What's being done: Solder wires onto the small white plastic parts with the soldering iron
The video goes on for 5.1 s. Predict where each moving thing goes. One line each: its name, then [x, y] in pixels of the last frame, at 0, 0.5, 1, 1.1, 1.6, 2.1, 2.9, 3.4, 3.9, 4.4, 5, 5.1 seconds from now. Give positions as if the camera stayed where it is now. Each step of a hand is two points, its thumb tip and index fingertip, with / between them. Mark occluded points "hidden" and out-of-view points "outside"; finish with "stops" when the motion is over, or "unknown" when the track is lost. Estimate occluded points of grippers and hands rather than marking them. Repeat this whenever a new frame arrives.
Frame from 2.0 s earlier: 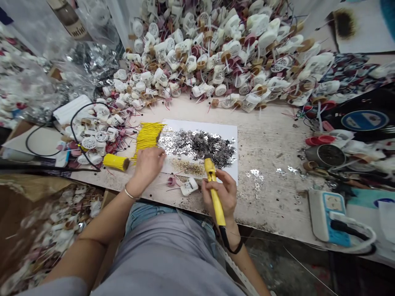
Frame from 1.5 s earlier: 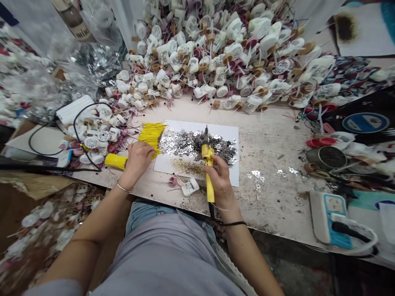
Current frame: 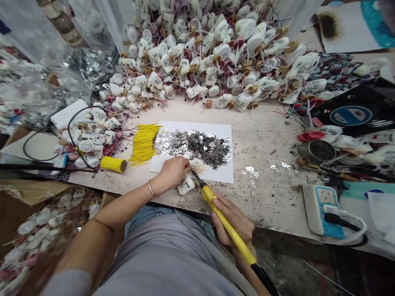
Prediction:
yellow soldering iron: [225, 223] [225, 224] [227, 216] [221, 207] [229, 223] [220, 216] [220, 208] [210, 196] [209, 185] [205, 182] [201, 181] [197, 184]
white plastic part with pink disc: [186, 186] [186, 186] [186, 186] [186, 186] [186, 186] [186, 186] [186, 186] [185, 186] [186, 178] [183, 174] stops
short yellow wire: [189, 168] [190, 168] [186, 166] [181, 166] [183, 167] [184, 166] [185, 164] [188, 164] hidden hidden hidden hidden
left hand: [187, 167]/[187, 170] [187, 168]/[187, 170] [182, 169]/[183, 167] [177, 168]/[179, 169] [179, 165]/[179, 168] [181, 166]/[181, 169] [181, 167]/[180, 165] [188, 164]/[189, 166] [169, 191]/[177, 188] [174, 190]/[178, 189] [174, 181]/[175, 180] [175, 176]/[175, 176]
right hand: [214, 211]/[214, 200] [214, 210]/[213, 200] [214, 203]/[227, 193] [208, 197]/[209, 191] [217, 211]/[217, 200] [211, 207]/[208, 195] [208, 199]/[222, 187] [193, 183]/[198, 189] [191, 175]/[198, 179] [188, 170]/[196, 174] [186, 171]/[193, 173] [181, 175]/[189, 175]

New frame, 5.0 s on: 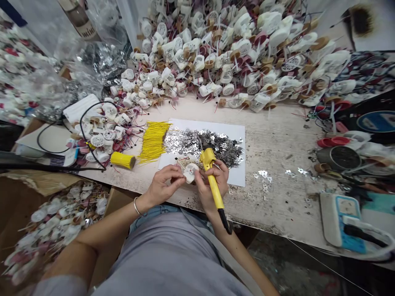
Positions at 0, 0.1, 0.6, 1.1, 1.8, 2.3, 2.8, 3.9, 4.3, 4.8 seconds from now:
yellow soldering iron: [214, 183] [209, 185] [198, 193] [219, 206] [229, 242] [223, 242] [210, 201] [208, 194] [221, 198] [228, 200]
white plastic part with tan disc: [207, 89] [207, 89] [207, 89] [207, 89] [207, 89] [207, 89] [207, 89] [207, 89] [207, 89] [208, 100]
right hand: [198, 171]/[205, 174] [192, 175]/[201, 176] [190, 183]/[189, 188] [205, 191]/[208, 200] [218, 230]/[216, 218] [214, 228]/[208, 215] [199, 189]/[198, 193] [195, 182]/[198, 189] [209, 181]/[212, 189] [215, 184]/[216, 191]

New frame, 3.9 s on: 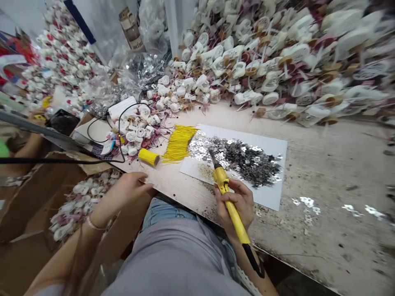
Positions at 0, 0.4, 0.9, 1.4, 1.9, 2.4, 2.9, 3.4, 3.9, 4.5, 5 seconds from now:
yellow soldering iron: [231, 206] [246, 213] [254, 218] [256, 224] [266, 231] [259, 223] [218, 185] [222, 185] [235, 203] [248, 231] [259, 264]
white plastic part with tan disc: [244, 97] [244, 97] [243, 107] [232, 88] [237, 65] [214, 176] [210, 170] [209, 178] [214, 178] stops
right hand: [217, 190]/[220, 199] [233, 193]/[235, 201] [239, 197]/[241, 205] [241, 201]/[243, 211] [249, 205]/[251, 216] [243, 201]/[247, 212] [210, 178]/[212, 180] [214, 178]/[215, 179] [211, 188]/[222, 192] [232, 213]/[241, 202] [240, 241]/[242, 226]

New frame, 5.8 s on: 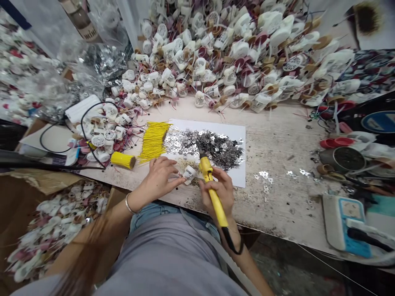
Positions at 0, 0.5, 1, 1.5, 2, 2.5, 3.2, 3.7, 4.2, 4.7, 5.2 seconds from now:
yellow soldering iron: [214, 196] [219, 204] [226, 214] [222, 210] [221, 210] [204, 198] [204, 180] [230, 204] [231, 206] [231, 224] [224, 221]
white plastic part with tan disc: [189, 174] [186, 181] [186, 181] [185, 180] [186, 179] [184, 186] [187, 192] stops
short yellow wire: hidden hidden hidden hidden hidden hidden hidden [158, 145] [196, 165] [187, 165] [188, 166]
left hand: [183, 179]/[179, 174] [182, 164]/[184, 166] [181, 165]/[182, 168] [181, 162]/[181, 165] [181, 163]/[181, 167] [181, 171]/[181, 173] [156, 147]/[158, 149] [157, 143]/[159, 146] [195, 166]/[193, 170] [184, 166]/[187, 169] [185, 166]/[187, 170]
right hand: [202, 183]/[201, 185] [205, 192]/[208, 187] [213, 204]/[217, 190] [210, 201]/[211, 188] [208, 200]/[209, 187] [193, 185]/[193, 189] [202, 176]/[196, 171] [214, 189]/[218, 189] [217, 190]/[227, 183] [218, 211]/[219, 200] [213, 209]/[213, 197]

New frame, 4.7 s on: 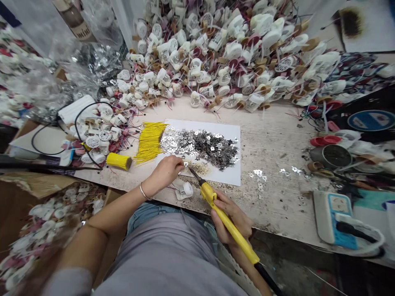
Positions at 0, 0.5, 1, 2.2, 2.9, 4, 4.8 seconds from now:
yellow soldering iron: [226, 222] [220, 219] [220, 220] [198, 204] [205, 186] [223, 239] [197, 190]
white plastic part with tan disc: [184, 191] [184, 191] [184, 191] [182, 193] [190, 174] [187, 172] [185, 174]
short yellow wire: [184, 165] [185, 166] [185, 166] [175, 155] hidden hidden hidden
left hand: [181, 166]/[184, 169] [182, 166]/[184, 170] [180, 166]/[182, 169] [175, 158]/[179, 156] [183, 176]/[186, 177] [178, 178]/[179, 182] [178, 178]/[179, 183]
right hand: [214, 210]/[215, 199] [210, 208]/[209, 197] [209, 208]/[207, 196] [189, 194]/[190, 196] [190, 176]/[196, 179] [212, 224]/[208, 212] [191, 183]/[188, 182]

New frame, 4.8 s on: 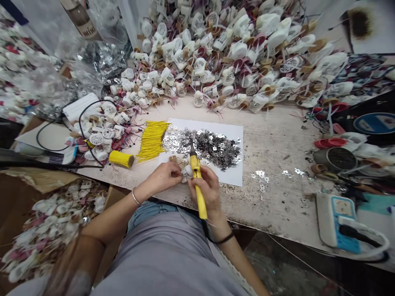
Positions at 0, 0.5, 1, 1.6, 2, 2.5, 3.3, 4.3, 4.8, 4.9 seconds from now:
yellow soldering iron: [199, 189] [215, 197] [215, 189] [222, 199] [223, 183] [204, 190] [214, 190] [231, 226] [236, 243] [236, 244]
white plastic part with tan disc: [187, 173] [172, 173] hidden hidden hidden hidden hidden hidden hidden hidden
white plastic part with tan disc: [199, 99] [199, 99] [199, 99] [195, 89] [186, 146] [191, 178] [195, 175] stops
left hand: [180, 177]/[181, 182] [169, 183]/[172, 165] [145, 178]/[143, 174] [197, 96]/[198, 99] [177, 137]/[177, 144] [167, 187]/[167, 183] [190, 181]/[191, 184] stops
right hand: [193, 182]/[190, 181] [200, 182]/[204, 188] [203, 175]/[205, 181] [209, 182]/[210, 188] [203, 172]/[212, 178] [197, 181]/[194, 183] [197, 179]/[204, 184] [218, 210]/[223, 199] [227, 232]/[224, 217] [227, 233]/[223, 218]

